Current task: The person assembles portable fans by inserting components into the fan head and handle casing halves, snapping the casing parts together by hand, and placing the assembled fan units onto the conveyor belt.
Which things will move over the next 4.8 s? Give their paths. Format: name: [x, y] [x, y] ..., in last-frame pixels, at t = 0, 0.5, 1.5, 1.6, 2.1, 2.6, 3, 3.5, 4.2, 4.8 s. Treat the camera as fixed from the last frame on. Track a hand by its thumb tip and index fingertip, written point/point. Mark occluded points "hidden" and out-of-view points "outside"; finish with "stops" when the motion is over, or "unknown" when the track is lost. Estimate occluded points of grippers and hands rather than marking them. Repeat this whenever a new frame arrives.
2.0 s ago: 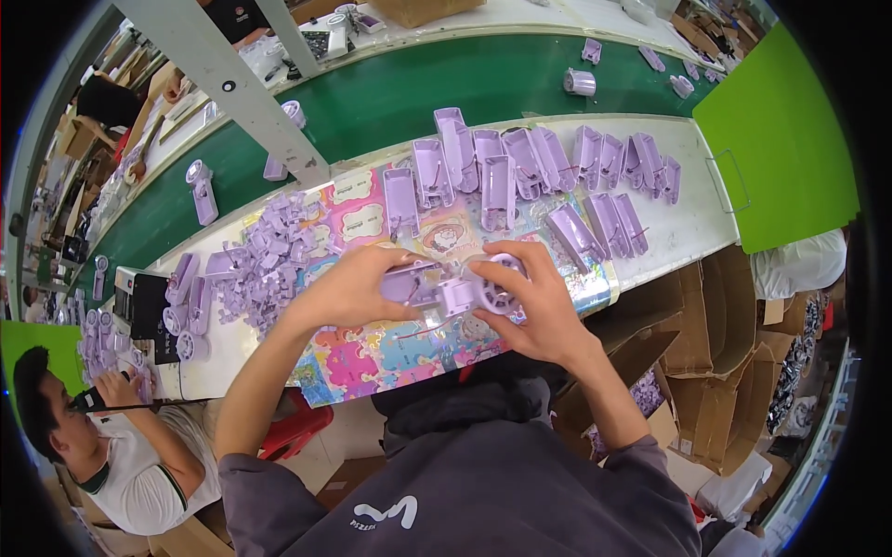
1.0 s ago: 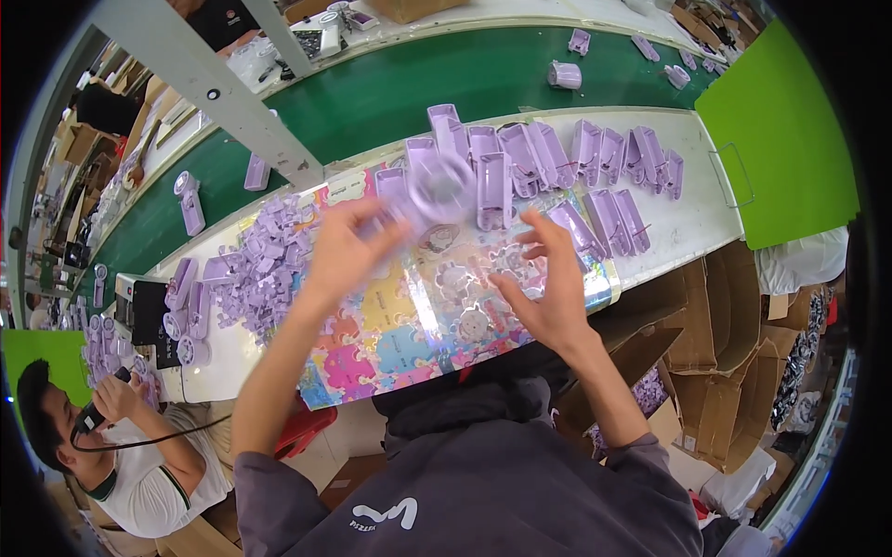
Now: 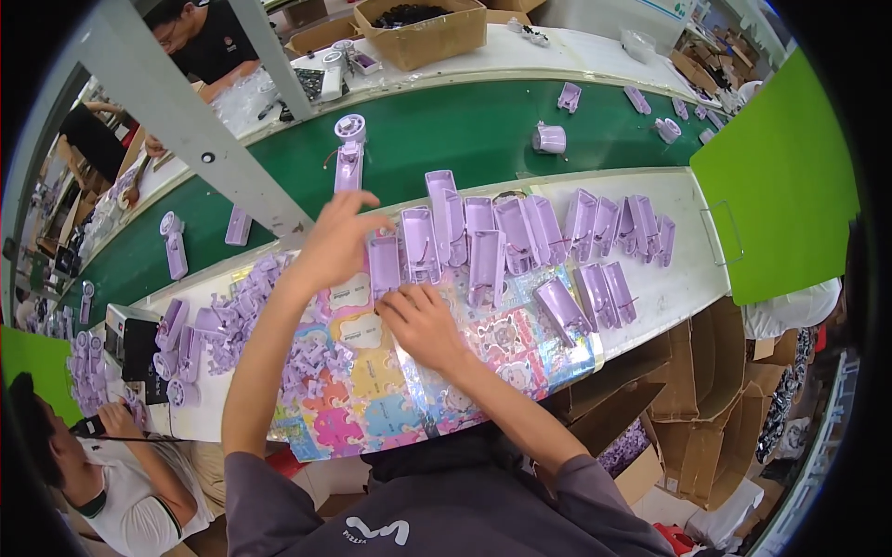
purple handle casing half: [383, 265] [391, 309] [431, 372] [435, 375] [434, 375] [432, 376] [431, 379] [410, 350] [372, 264] [372, 264]
purple round fan head: [549, 139] [549, 139] [549, 139] [549, 139] [549, 139] [549, 139] [549, 139] [549, 139] [474, 147] [372, 381]
left hand: [357, 236]/[386, 224] [384, 329]/[390, 311] [444, 377]/[419, 342] [444, 377]/[423, 346] [446, 376]/[426, 347] [447, 376]/[429, 346] [444, 376]/[428, 346] [397, 359]/[425, 341] [412, 348]/[413, 331] [403, 367]/[384, 332]
right hand: [390, 321]/[383, 306] [412, 347]/[412, 340] [450, 357]/[453, 353] [450, 358]/[452, 354] [451, 360]/[456, 357] [447, 361]/[451, 359] [444, 362]/[451, 356] [495, 375]/[497, 358] [489, 159]/[482, 130] [425, 388]/[377, 334]

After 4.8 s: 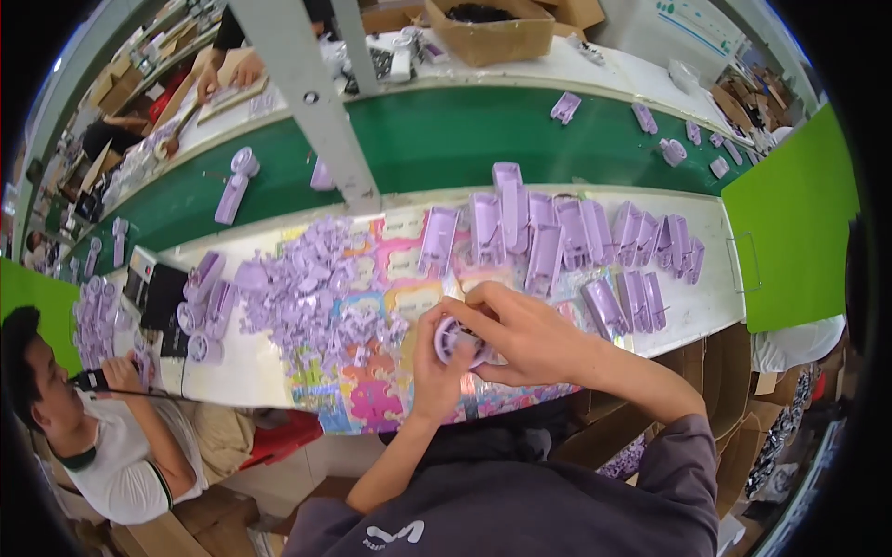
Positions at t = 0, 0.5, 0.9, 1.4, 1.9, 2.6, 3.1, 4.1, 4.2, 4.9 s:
purple handle casing half: [438, 238] [438, 238] [438, 238] [438, 238] [438, 238] [438, 238] [438, 238] [448, 323] [451, 331] [460, 329]
purple round fan head: [460, 341] [399, 408] [392, 378] [389, 373] [419, 375] [455, 396] [513, 356] [529, 354] [521, 351] [509, 334]
small purple hinge clip: hidden [396, 312] [414, 294] [425, 289] [445, 352] [480, 366] [527, 326] [494, 355] [487, 353] [482, 330]
left hand: [463, 340]/[444, 305] [407, 396]/[403, 373] [391, 364]/[394, 343] [389, 361]/[400, 347] [428, 368]/[423, 342] [466, 371]/[463, 366] [488, 338]/[498, 323] [430, 343]/[465, 294] [436, 355]/[473, 307] [472, 348]/[475, 313]
right hand: [482, 362]/[450, 301] [403, 326]/[392, 300] [418, 309]/[416, 276] [427, 310]/[413, 286] [451, 364]/[440, 341] [478, 382]/[475, 361] [488, 371]/[517, 328] [518, 374]/[546, 323] [515, 371]/[539, 325] [516, 355]/[521, 308]

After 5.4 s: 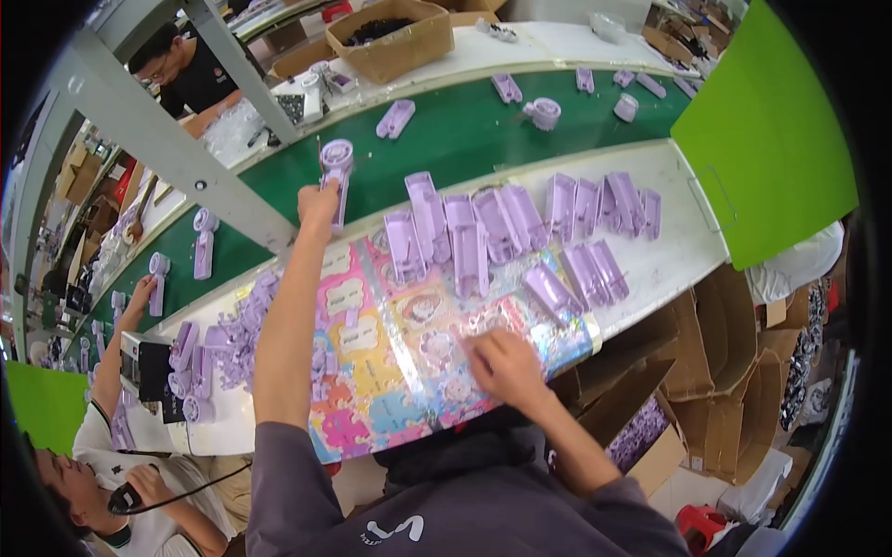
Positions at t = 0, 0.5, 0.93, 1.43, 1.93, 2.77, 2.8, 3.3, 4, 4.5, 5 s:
purple handle casing half: [334, 199] [249, 246] stops
purple round fan head: [336, 155] [302, 169] stops
purple handle casing half: [394, 118] [400, 107] [390, 136] [375, 252] [377, 259] stops
purple round fan head: [544, 113] [544, 113] [544, 113] [544, 113] [527, 123] [316, 423] [311, 426] [351, 426] [391, 433] [407, 425] [413, 414]
small purple hinge clip: hidden hidden hidden hidden hidden hidden hidden [387, 346] [419, 400] [431, 384] [433, 377]
left hand: [339, 181]/[332, 189] [398, 136]/[378, 108] [393, 161]/[366, 133] [401, 293]/[363, 258] [393, 302]/[375, 279] [325, 409]/[305, 385] [319, 412]/[304, 386] [359, 394]/[360, 370] [405, 393]/[418, 384] [418, 386]/[420, 380] [419, 377]/[417, 377]
right hand: [478, 352]/[477, 343] [477, 359]/[480, 352] [480, 355]/[484, 350] [483, 341]/[485, 335] [533, 135]/[527, 105] [358, 380]/[328, 329] [360, 369]/[336, 323] [393, 360]/[379, 331] [435, 411]/[397, 393] [436, 394]/[426, 370] [439, 392]/[436, 368]

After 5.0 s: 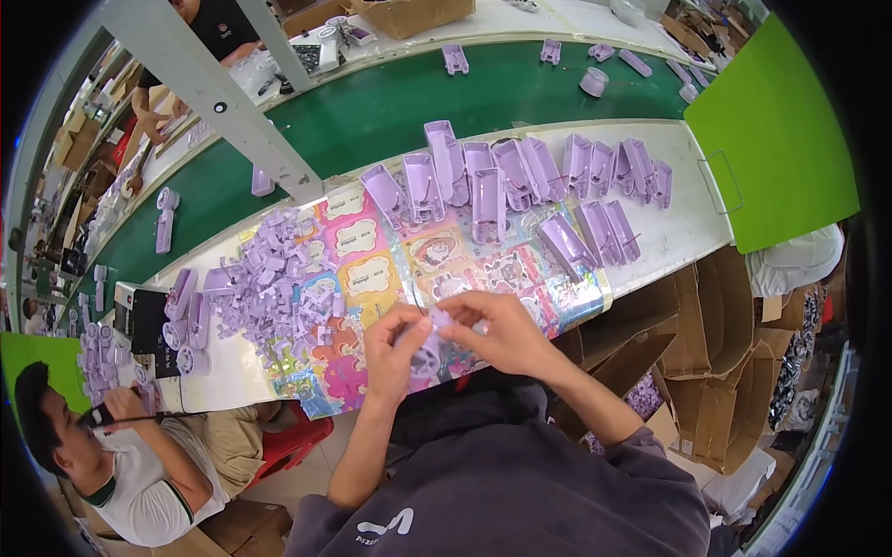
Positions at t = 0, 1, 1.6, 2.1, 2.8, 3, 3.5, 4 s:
purple round fan head: [424, 355] [526, 301] [495, 297] [499, 282] [346, 88] [352, 66] stops
small purple hinge clip: [439, 322] [490, 291] [450, 295] [451, 279] hidden hidden hidden hidden
purple handle casing half: [422, 187] [412, 244] [422, 299] [430, 288] [348, 128] [348, 98] stops
purple handle casing half: [454, 58] [454, 58] [454, 58] [454, 58] [454, 58] [454, 58] [428, 32] [417, 146]
left hand: [424, 322]/[423, 322] [395, 262]/[398, 235] [425, 326]/[430, 270] [447, 298]/[443, 265] [328, 126]/[307, 129] [366, 82]/[345, 59] [407, 86]/[380, 61] [409, 209]/[374, 162]
right hand: [446, 337]/[443, 312] [497, 320]/[524, 267] [502, 316]/[470, 264] [508, 297]/[474, 250] [496, 304]/[497, 295] [497, 303]/[498, 295] [495, 305]/[499, 298] [497, 297]/[500, 292]

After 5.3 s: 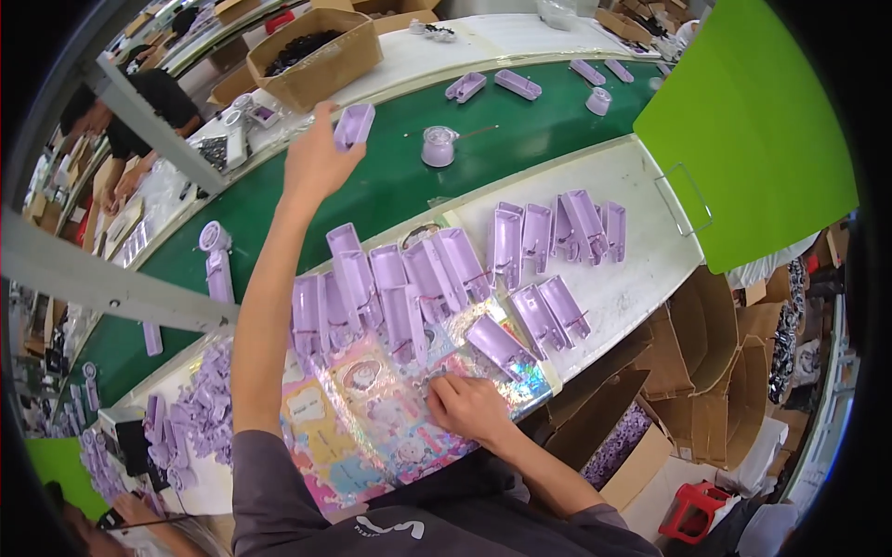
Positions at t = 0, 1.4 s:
purple round fan head: [438, 146] [414, 152]
left hand: [360, 149]/[332, 110] [427, 173]/[431, 143]

